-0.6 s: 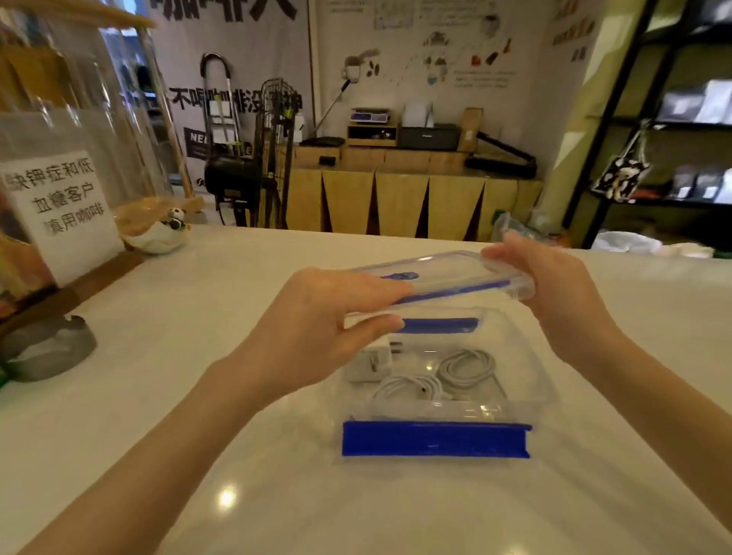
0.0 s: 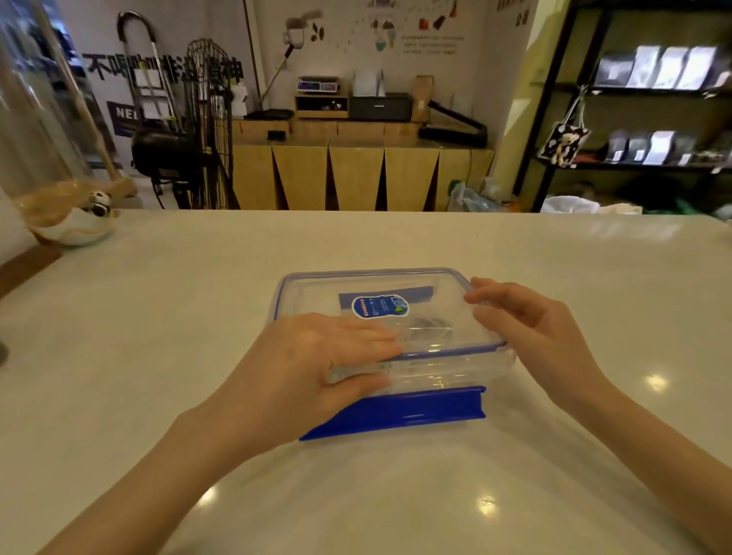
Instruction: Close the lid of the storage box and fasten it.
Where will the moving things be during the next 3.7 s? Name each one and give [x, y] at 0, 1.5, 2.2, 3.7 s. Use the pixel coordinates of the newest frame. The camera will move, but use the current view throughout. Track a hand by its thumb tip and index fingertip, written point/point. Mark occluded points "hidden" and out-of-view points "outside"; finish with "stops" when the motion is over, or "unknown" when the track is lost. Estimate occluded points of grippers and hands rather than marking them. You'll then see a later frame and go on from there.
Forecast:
clear plastic lid with blue rim and label: [383, 314] [376, 322] [375, 319] [374, 325]
clear storage box with blue latches: [391, 360] [384, 369] [381, 350] [380, 348]
left hand: [392, 381]/[404, 339] [362, 441]/[382, 346] [374, 373]/[398, 338] [338, 272]/[337, 263]
right hand: [475, 305]/[464, 296] [427, 419]/[404, 345] [436, 351]/[403, 338] [392, 257]/[386, 263]

